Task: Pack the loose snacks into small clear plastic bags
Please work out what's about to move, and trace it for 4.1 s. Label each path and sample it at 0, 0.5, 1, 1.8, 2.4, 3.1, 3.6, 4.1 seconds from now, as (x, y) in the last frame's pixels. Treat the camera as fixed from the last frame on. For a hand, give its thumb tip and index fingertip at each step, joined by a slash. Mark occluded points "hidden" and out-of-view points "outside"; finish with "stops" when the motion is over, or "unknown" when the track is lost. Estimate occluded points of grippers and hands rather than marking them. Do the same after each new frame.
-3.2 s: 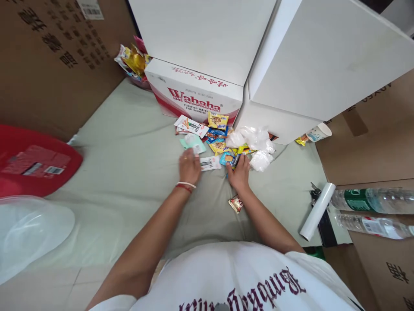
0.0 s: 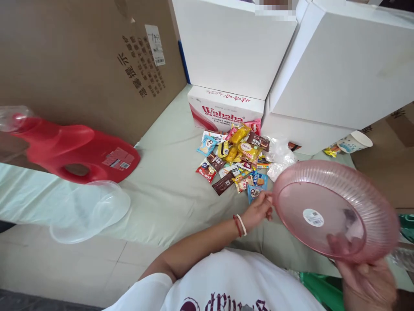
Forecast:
pink translucent plastic bowl: (333, 212) (341, 178) (343, 158) (345, 161) stops
clear plastic bag: (283, 185) (283, 185) (283, 185) (275, 191) (246, 210) (241, 204) (235, 203) (252, 216)
left hand: (272, 199)/(279, 197) (246, 196)/(257, 192) (209, 220)/(212, 211) (220, 221)/(221, 218) (238, 214)/(235, 215) (234, 210)/(231, 207) (233, 217)/(233, 216) (219, 222)/(219, 223)
right hand: (358, 260)/(357, 240) (338, 198)/(332, 192) (332, 170)/(332, 166) (278, 193)/(277, 192) (262, 206)/(256, 202) (259, 214)/(260, 218) (239, 223)/(234, 222) (290, 213)/(294, 210)

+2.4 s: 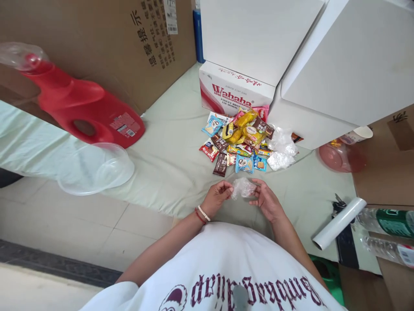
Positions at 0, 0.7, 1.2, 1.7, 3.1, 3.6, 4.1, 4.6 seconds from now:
clear plastic bag: (243, 187) (238, 183) (233, 181) (247, 195) (237, 196) (237, 204) (234, 200) (246, 203)
left hand: (235, 188)/(232, 191) (232, 186)/(229, 184) (231, 191)/(230, 192) (217, 196)/(215, 198) (230, 187)/(227, 182) (206, 184)/(205, 191) (216, 178)/(218, 180) (226, 212)/(231, 195)
right hand: (258, 184)/(252, 182) (254, 192)/(255, 197) (235, 198)/(230, 197) (283, 196)/(286, 195) (247, 195)/(248, 189) (269, 200)/(268, 206) (253, 187)/(251, 191) (249, 171)/(247, 160)

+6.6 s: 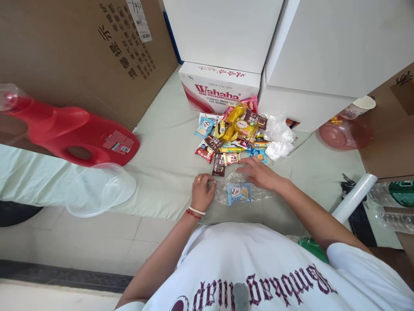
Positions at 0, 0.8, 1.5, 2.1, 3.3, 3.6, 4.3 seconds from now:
light blue Q snack packet: (239, 193) (239, 193) (232, 190) (241, 187) (316, 140) (335, 129) (332, 136)
clear plastic bag: (243, 188) (246, 187) (233, 189) (240, 186) (318, 139) (335, 128) (332, 136)
clear plastic bag: hidden hidden hidden hidden (277, 150) (277, 150) (269, 165)
left hand: (214, 182)/(214, 181) (222, 179)/(218, 169) (212, 185)/(209, 190) (234, 188)/(233, 181) (207, 195)/(205, 190) (205, 198)/(206, 194) (221, 197)/(222, 196)
right hand: (249, 177)/(237, 172) (232, 176)/(229, 169) (237, 201)/(223, 196) (254, 184)/(256, 178) unknown

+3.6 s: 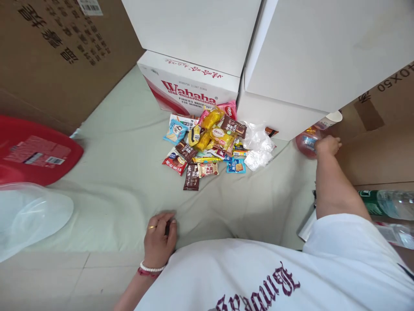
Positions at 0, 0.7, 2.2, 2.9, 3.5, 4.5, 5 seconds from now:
light blue Q snack packet: (310, 141) (310, 150) stops
clear plastic bag: (310, 141) (310, 150) stops
clear plastic bag: (257, 160) (247, 179) (192, 189) (210, 200) (214, 204) (210, 211) (216, 208)
folded clear plastic bag: hidden (245, 180) (196, 192) stops
left hand: (172, 220)/(174, 215) (191, 221)/(193, 219) (194, 198)/(192, 197) (199, 199)/(198, 202) (197, 192)/(197, 196) (189, 194)/(192, 199) (181, 192)/(186, 197)
right hand: (319, 126)/(321, 125) (248, 191)/(249, 188) (236, 205)/(236, 202) (221, 209)/(222, 208) (229, 202)/(232, 201) (233, 191)/(234, 193) (237, 198)/(239, 194)

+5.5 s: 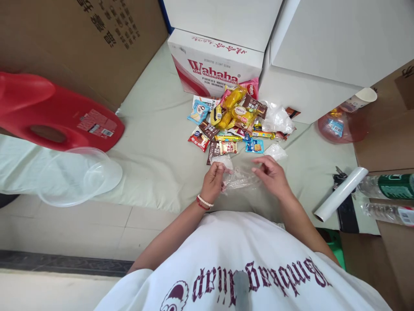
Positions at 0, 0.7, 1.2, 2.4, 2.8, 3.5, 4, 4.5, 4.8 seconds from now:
clear plastic bag: (239, 179) (231, 181) (227, 180) (235, 190) (236, 193) (238, 190) (247, 193) (243, 189) (240, 189)
left hand: (224, 164)/(224, 170) (214, 166)/(218, 173) (194, 164)/(197, 170) (214, 175)/(215, 178) (208, 184)/(209, 187) (201, 177)/(201, 186) (220, 189)/(226, 183) (208, 181)/(207, 171) (223, 191)/(227, 178)
right hand: (253, 169)/(251, 163) (232, 166)/(233, 166) (250, 192)/(244, 192) (253, 177)/(251, 179) (253, 197)/(254, 181) (273, 170)/(273, 174) (266, 172)/(263, 164) (256, 154)/(256, 147) (242, 121)/(246, 106)

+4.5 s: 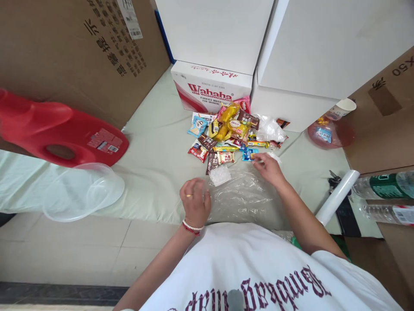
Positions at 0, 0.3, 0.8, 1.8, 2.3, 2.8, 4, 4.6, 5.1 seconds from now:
yellow cake packet with white label: (237, 128) (236, 127) (231, 192) (234, 194) (235, 193) (232, 193) (226, 186) (235, 189) hidden
clear plastic bag: (241, 195) (238, 195) (238, 195) (238, 195) (234, 192) (232, 195) (225, 186) (235, 185) hidden
left hand: (208, 190)/(206, 180) (223, 199)/(226, 186) (215, 200)/(216, 183) (200, 174)/(199, 167) (229, 198)/(236, 191) (201, 187)/(203, 178) (233, 202)/(235, 197) (234, 209)/(246, 202) (202, 202)/(207, 200)
right hand: (252, 162)/(251, 156) (237, 132)/(240, 120) (238, 202)/(233, 189) (245, 173)/(241, 165) (236, 177)/(236, 177) (235, 208)/(225, 206) (234, 185)/(229, 185) (240, 198)/(234, 187) unknown

